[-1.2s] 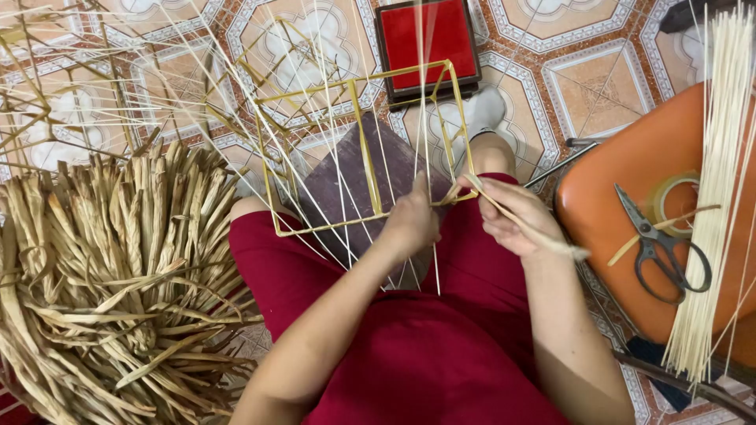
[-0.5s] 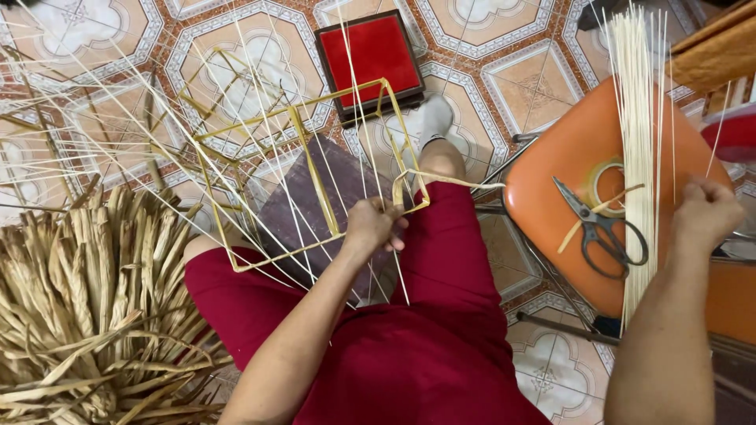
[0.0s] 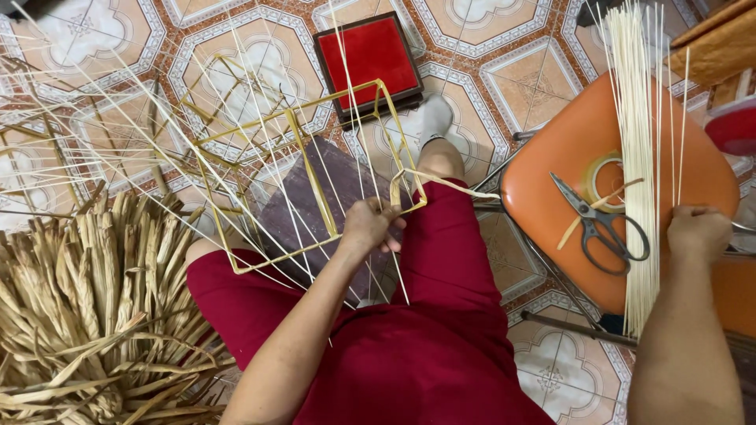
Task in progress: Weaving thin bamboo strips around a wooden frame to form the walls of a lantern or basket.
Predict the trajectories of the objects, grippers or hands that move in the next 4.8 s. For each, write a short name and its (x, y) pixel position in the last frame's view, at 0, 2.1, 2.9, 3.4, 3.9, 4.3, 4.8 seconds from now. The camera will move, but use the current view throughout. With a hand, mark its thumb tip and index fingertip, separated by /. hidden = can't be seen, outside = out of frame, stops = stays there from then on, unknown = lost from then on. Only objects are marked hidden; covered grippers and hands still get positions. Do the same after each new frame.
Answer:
pale flat wrapping fiber: (444, 182) (446, 178) (441, 179) (440, 177) (441, 179) (414, 160) (458, 154)
thin bamboo stick: (683, 148) hidden (664, 160) (676, 159) (559, 145) (433, 129) (404, 129)
left hand: (396, 207)/(396, 216) (398, 206)/(399, 214) (395, 205)/(395, 214) (394, 205)/(394, 214) (397, 200)/(395, 202) (394, 198)/(395, 195) (397, 196)/(398, 193)

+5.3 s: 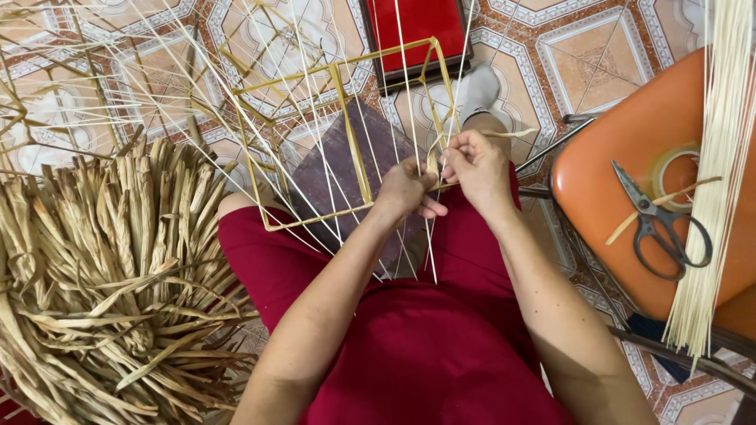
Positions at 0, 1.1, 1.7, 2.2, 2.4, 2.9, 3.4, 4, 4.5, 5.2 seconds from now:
yellow rectangular basket frame with spokes: (351, 132) (350, 134) (351, 132) (349, 135) (354, 138) (351, 135) (352, 143) (343, 151) (343, 152) (344, 146)
pale flat wrapping fiber: (490, 133) (467, 119) (477, 196) (450, 113) (451, 195) (474, 200) (496, 202) (494, 166) (493, 171) (491, 157)
thin bamboo stick: (454, 112) (439, 127) (427, 135) (447, 137) (450, 138) (426, 131) (440, 135) (430, 133) stops
thin bamboo stick: hidden hidden hidden hidden hidden hidden hidden (726, 144) (743, 159) (711, 148)
left hand: (432, 175)/(433, 170) (427, 182)/(438, 178) (437, 182)/(436, 173) (443, 175)/(441, 178) (446, 187)/(445, 196) (425, 176)/(428, 165) (452, 187)/(448, 179) (440, 186)/(439, 193) (440, 186)/(440, 193) (441, 179)/(440, 180)
right hand: (448, 150)/(449, 149) (431, 202)/(426, 172) (479, 184)/(477, 196) (478, 186)/(468, 184) (459, 206)/(455, 188) (475, 190)/(472, 197) (474, 175)/(455, 177) (716, 197)/(720, 195) (731, 213)/(732, 215) outside

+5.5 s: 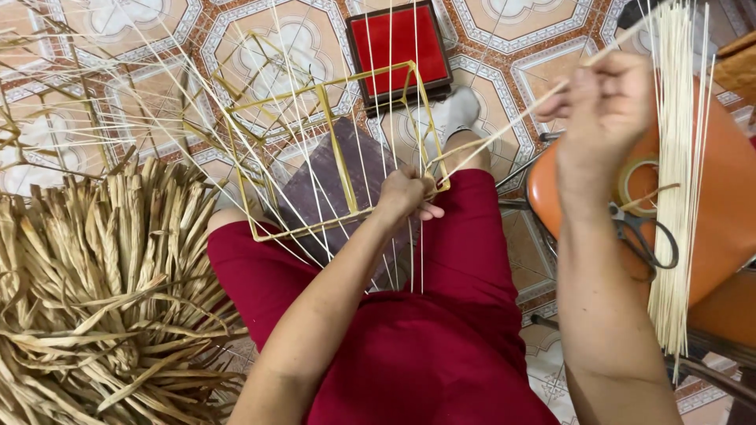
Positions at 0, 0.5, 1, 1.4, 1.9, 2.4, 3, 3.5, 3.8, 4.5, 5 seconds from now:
pale flat wrapping fiber: (458, 148) (427, 129) (428, 128) (425, 127) (428, 154) (459, 202) (442, 164) (440, 149) (440, 149) (438, 154) (473, 202)
thin bamboo stick: (561, 87) (449, 130) (440, 123) (438, 129) (454, 143) (430, 148) (421, 142) (437, 160) (428, 160) stops
left hand: (427, 181)/(431, 183) (429, 179)/(433, 176) (432, 175)/(432, 175) (429, 173)/(424, 175) (429, 177)/(435, 178) (435, 173)/(435, 174) (432, 175)/(428, 173) (440, 173)/(439, 187) (437, 173)/(436, 185) (436, 173)/(435, 196) (418, 174)/(420, 164)
right hand: (590, 64)/(585, 69) (452, 114)/(453, 114) (440, 130)/(442, 129) (467, 158)/(462, 163) (432, 206)/(432, 180) (460, 194)/(460, 202) (448, 149)/(438, 155) (441, 224)/(438, 225) (444, 229)/(442, 233) (446, 198)/(452, 194) (471, 196)/(469, 202)

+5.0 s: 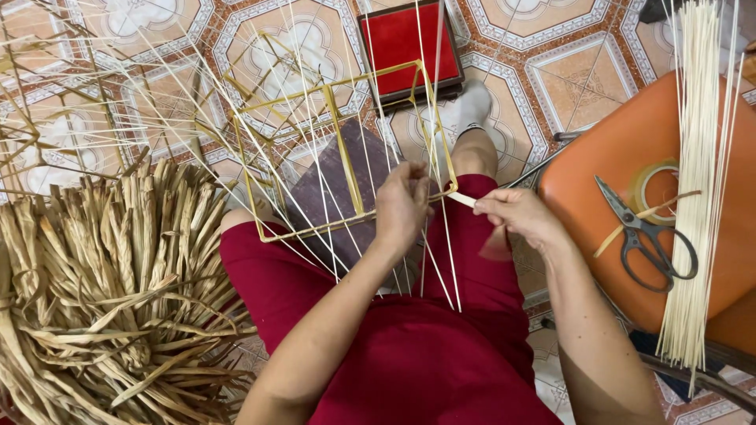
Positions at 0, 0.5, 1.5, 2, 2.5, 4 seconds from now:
pale flat wrapping fiber: (482, 209) (490, 187) (466, 215) (466, 174) (448, 170) hidden
left hand: (426, 182)/(428, 171) (444, 194)/(439, 180) (452, 186)/(443, 204) (451, 184)/(445, 187) (451, 185)/(445, 198) (468, 203)/(461, 186)
right hand: (480, 203)/(478, 209) (477, 170)/(464, 174) (464, 207)/(462, 210) (465, 159)/(456, 167) (455, 176)/(444, 171) (452, 208)/(465, 203)

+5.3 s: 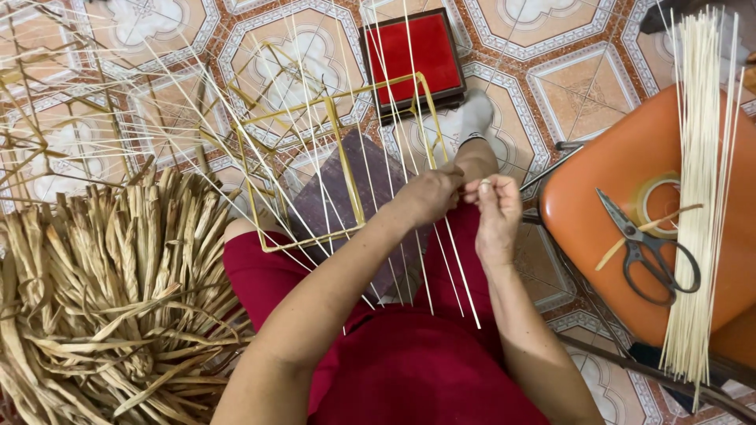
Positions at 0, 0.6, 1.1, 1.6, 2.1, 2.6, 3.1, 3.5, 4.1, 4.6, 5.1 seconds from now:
pale flat wrapping fiber: (472, 189) (471, 181) (471, 178) (472, 178) (475, 179) (475, 172) (478, 170) stops
bundle of thin bamboo sticks: (697, 201) (697, 201) (682, 191) (692, 191) (725, 189) outside (650, 221) (377, 138) (471, 141) (664, 180) (532, 130)
dark gray scissors: (639, 240) (639, 240) (639, 240) (639, 240) (639, 240) (639, 240) (639, 240) (639, 240) (626, 232) (600, 214) (660, 227)
short tan fiber strip: (644, 228) (644, 228) (644, 228) (644, 228) (644, 228) (644, 228) (644, 228) (644, 228) (632, 217) (605, 233) (557, 168)
left hand: (454, 199)/(460, 187) (456, 190)/(452, 184) (452, 191)/(450, 186) (453, 192)/(451, 185) (454, 193)/(452, 186) (456, 189)/(455, 174) (545, 215)/(538, 148) (453, 170)/(468, 191) (492, 171)/(499, 185) (612, 253)/(589, 235) (536, 194)/(536, 190)
right hand: (482, 183)/(482, 183) (500, 171)/(498, 162) (651, 218)/(714, 195) (669, 234)/(704, 209) (703, 225)/(722, 225) outside unknown

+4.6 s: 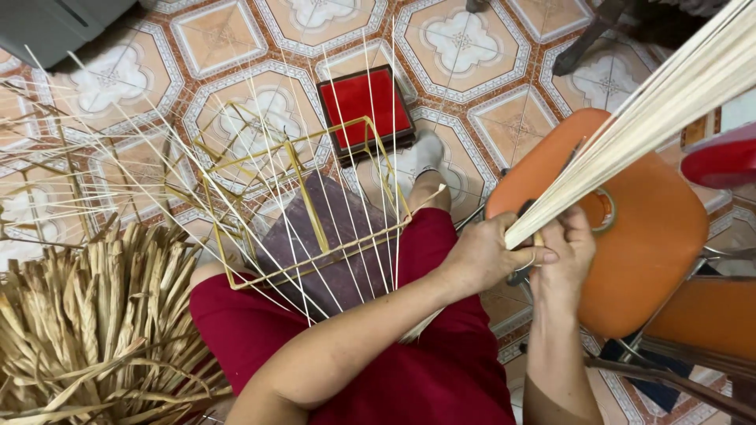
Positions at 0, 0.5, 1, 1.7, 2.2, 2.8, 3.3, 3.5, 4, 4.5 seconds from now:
bundle of thin bamboo sticks: (567, 189) (456, 155) (296, 135) (260, 152) (288, 156) (280, 164) (185, 170) (241, 169) (319, 189) (309, 211)
dark gray scissors: (534, 224) (591, 233) (608, 276) (545, 301) stops
short tan fiber strip: (539, 240) (486, 185) (374, 131) (331, 191) (334, 205) (375, 190) (284, 276) (315, 294) (325, 230) (322, 246)
left hand: (549, 257)/(530, 244) (478, 211)/(480, 208) (363, 189)/(366, 191) (334, 213)/(330, 214) (333, 223)/(330, 219) (326, 232)/(328, 232) (232, 221)/(219, 213) (264, 217)/(275, 229) (331, 226)/(336, 239) (322, 234)/(333, 233)
right hand: (547, 213)/(552, 200) (609, 238)/(590, 230) (614, 236)/(614, 229) (356, 202)/(347, 195) (358, 212)/(355, 207) (431, 159)/(427, 158) (524, 151)/(522, 150) (447, 164)/(443, 168) (361, 220)/(356, 222) (355, 247)/(337, 235)

